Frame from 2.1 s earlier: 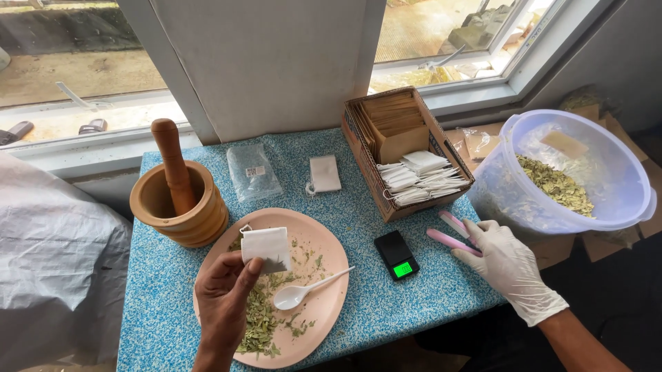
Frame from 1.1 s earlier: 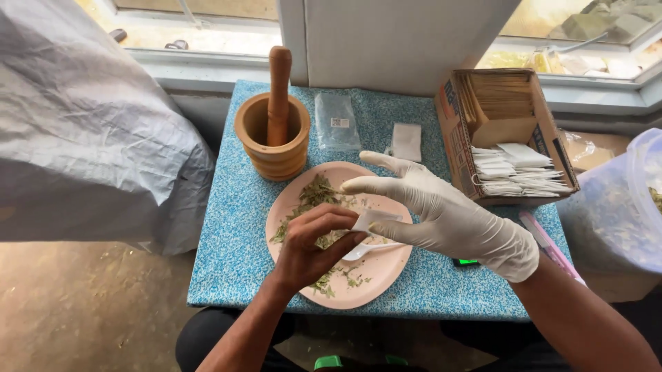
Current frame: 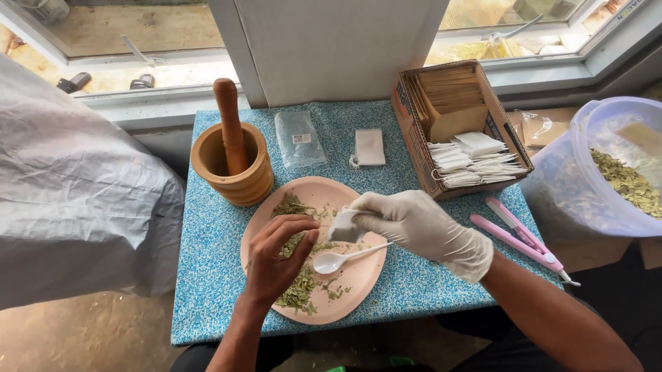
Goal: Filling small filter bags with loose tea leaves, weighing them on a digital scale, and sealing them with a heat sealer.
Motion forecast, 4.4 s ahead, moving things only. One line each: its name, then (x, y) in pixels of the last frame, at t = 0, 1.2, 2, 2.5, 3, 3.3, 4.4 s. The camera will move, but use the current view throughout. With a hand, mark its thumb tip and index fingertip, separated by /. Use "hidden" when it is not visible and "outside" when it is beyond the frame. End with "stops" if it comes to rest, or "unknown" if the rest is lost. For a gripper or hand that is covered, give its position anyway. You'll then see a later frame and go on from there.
white filter tea bag: (369, 147) (369, 147) (369, 147) (369, 147) (368, 145) (367, 145) (373, 126)
left hand: (316, 231)/(319, 227) (289, 229)/(292, 218) (269, 222)/(270, 215) (265, 213)/(271, 210) (263, 211)/(269, 209) (263, 213)/(269, 209) (266, 224)/(268, 212)
right hand: (359, 220)/(349, 220) (460, 140)/(474, 148) (458, 130)/(460, 143) (388, 149)/(390, 143) (375, 159)/(378, 154) (376, 157)/(377, 153) (382, 121)/(382, 122)

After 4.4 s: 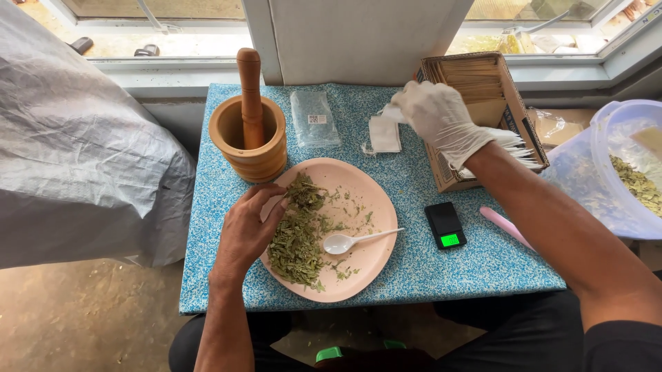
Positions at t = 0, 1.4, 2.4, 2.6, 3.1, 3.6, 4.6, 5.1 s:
white filter tea bag: (394, 112) (346, 241) (340, 230) (342, 234) (347, 235) (343, 244) (344, 227) (312, 213)
left hand: (285, 201)/(286, 190) (351, 246)/(346, 212) (336, 230)/(330, 209) (344, 232)/(340, 213) (343, 226)/(340, 198) (337, 224)/(343, 210) (350, 246)/(345, 201) (325, 229)/(321, 196)
right hand: (404, 107)/(404, 108) (339, 234)/(354, 237) (357, 226)/(350, 216) (350, 228)/(346, 218) (362, 233)/(358, 229) (358, 240)/(348, 233) (348, 220)/(346, 222) (354, 215)/(343, 195)

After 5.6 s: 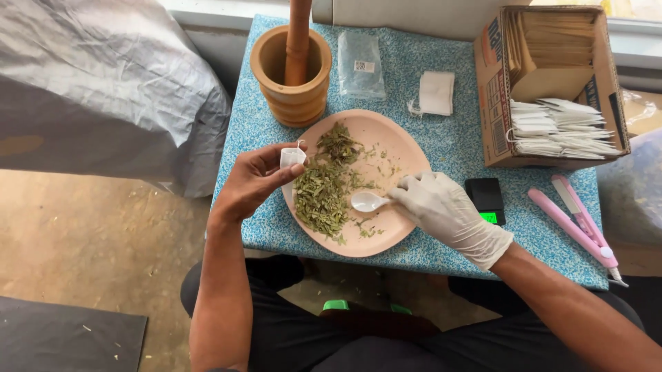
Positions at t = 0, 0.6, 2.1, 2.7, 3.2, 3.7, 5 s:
white filter tea bag: (293, 159) (291, 159) (337, 191) (347, 188) (342, 172) (314, 155) (341, 177)
white plastic spoon: (383, 200) (382, 238) (411, 185) (383, 174) (382, 157) (424, 177) (418, 164)
left hand: (308, 170)/(306, 146) (306, 170)/(304, 146) (351, 207)/(360, 169) (358, 204)/(368, 162) (354, 183)/(354, 138) (331, 163)/(323, 119) (357, 196)/(357, 148)
right hand: (395, 203)/(395, 195) (394, 228)/(391, 228) (429, 183)/(423, 183) (404, 157)/(402, 165) (414, 132)/(423, 158) (434, 168)/(441, 172) (434, 160)/(423, 161)

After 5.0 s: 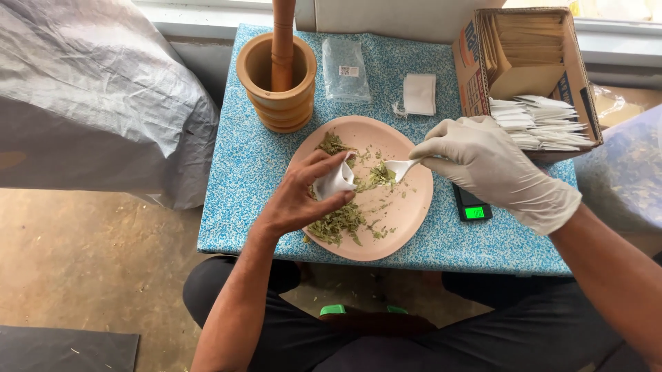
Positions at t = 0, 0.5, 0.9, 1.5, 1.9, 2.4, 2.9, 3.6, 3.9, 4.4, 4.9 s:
white filter tea bag: (334, 181) (346, 188) (349, 187) (347, 166) (334, 155) (368, 159) (381, 156) (348, 150) (342, 151) (336, 150) (307, 148)
white plastic spoon: (408, 164) (385, 168) (367, 172) (380, 133) (390, 183) (384, 186) (384, 186) (384, 186) (380, 186) (395, 170) (365, 188)
left hand: (350, 198)/(347, 151) (362, 205)/(364, 158) (361, 202)/(363, 153) (336, 170)/(343, 142) (314, 151)/(317, 143) (349, 156)/(347, 154) (371, 162)/(368, 155) (335, 149)/(342, 146) (330, 149)/(337, 134) (325, 155)/(315, 116) (286, 151)/(298, 148)
right hand: (422, 160)/(413, 161) (398, 167)/(383, 158) (398, 135)/(392, 159) (359, 138)/(425, 126) (404, 188)/(405, 180) (395, 167)/(391, 153) (398, 153)/(397, 154) (393, 148)/(383, 139) (392, 197)/(394, 178) (410, 166)/(415, 170) (379, 179)/(384, 184)

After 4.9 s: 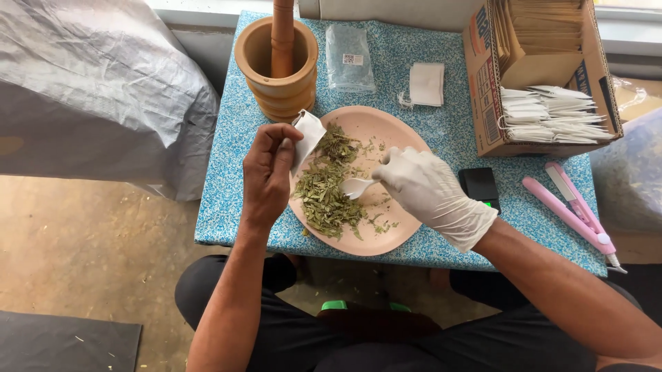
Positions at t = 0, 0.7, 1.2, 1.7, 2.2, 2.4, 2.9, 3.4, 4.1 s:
white filter tea bag: (306, 138) (307, 142) (308, 140) (334, 154) (357, 168) (361, 170) (361, 171) (306, 134) (333, 150)
white plastic spoon: (367, 183) (397, 153) (360, 179) (406, 158) (405, 157) (401, 159) (387, 160) (415, 200) (385, 199)
left hand: (285, 141)/(297, 138) (312, 156)/(303, 125) (301, 147)/(304, 127) (327, 161)/(334, 141) (345, 174)/(356, 155) (350, 175)/(361, 158) (354, 179)/(361, 159) (298, 137)/(304, 117) (324, 153)/(332, 136)
right hand: (383, 173)/(387, 179) (414, 148)/(417, 153) (378, 172)/(379, 174) (429, 156)/(424, 153) (429, 151)/(416, 140) (421, 153)/(413, 145) (443, 118)/(436, 146) (429, 188)/(429, 192) (401, 192)/(399, 194)

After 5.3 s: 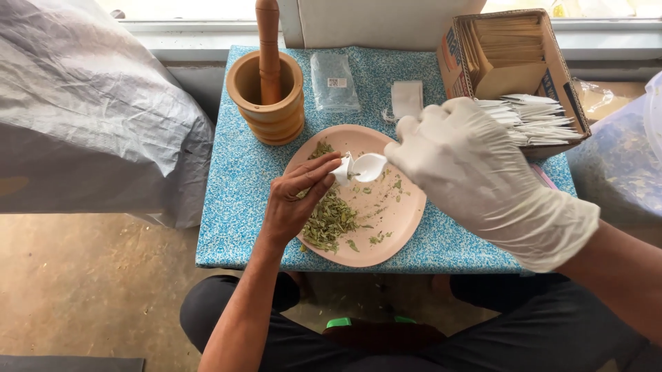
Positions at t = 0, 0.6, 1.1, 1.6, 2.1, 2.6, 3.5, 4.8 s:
white filter tea bag: (340, 170) (318, 156) (397, 151) (412, 166) (405, 160) (396, 159) (479, 156) (492, 174)
white plastic spoon: (380, 163) (381, 195) (387, 199) stops
left hand: (334, 180)/(339, 161) (307, 157)/(317, 137) (385, 164)/(386, 140) (397, 180)/(397, 168) (383, 169)/(386, 160) (378, 171)/(377, 162) (274, 179)/(268, 176) (276, 182)/(267, 166)
right hand: (417, 130)/(422, 159) (396, 206)/(392, 190) (385, 178)/(403, 168) (429, 170)/(425, 167) (414, 170)/(414, 164) (411, 168)/(412, 157) (499, 165)/(499, 161) (563, 126)/(550, 119)

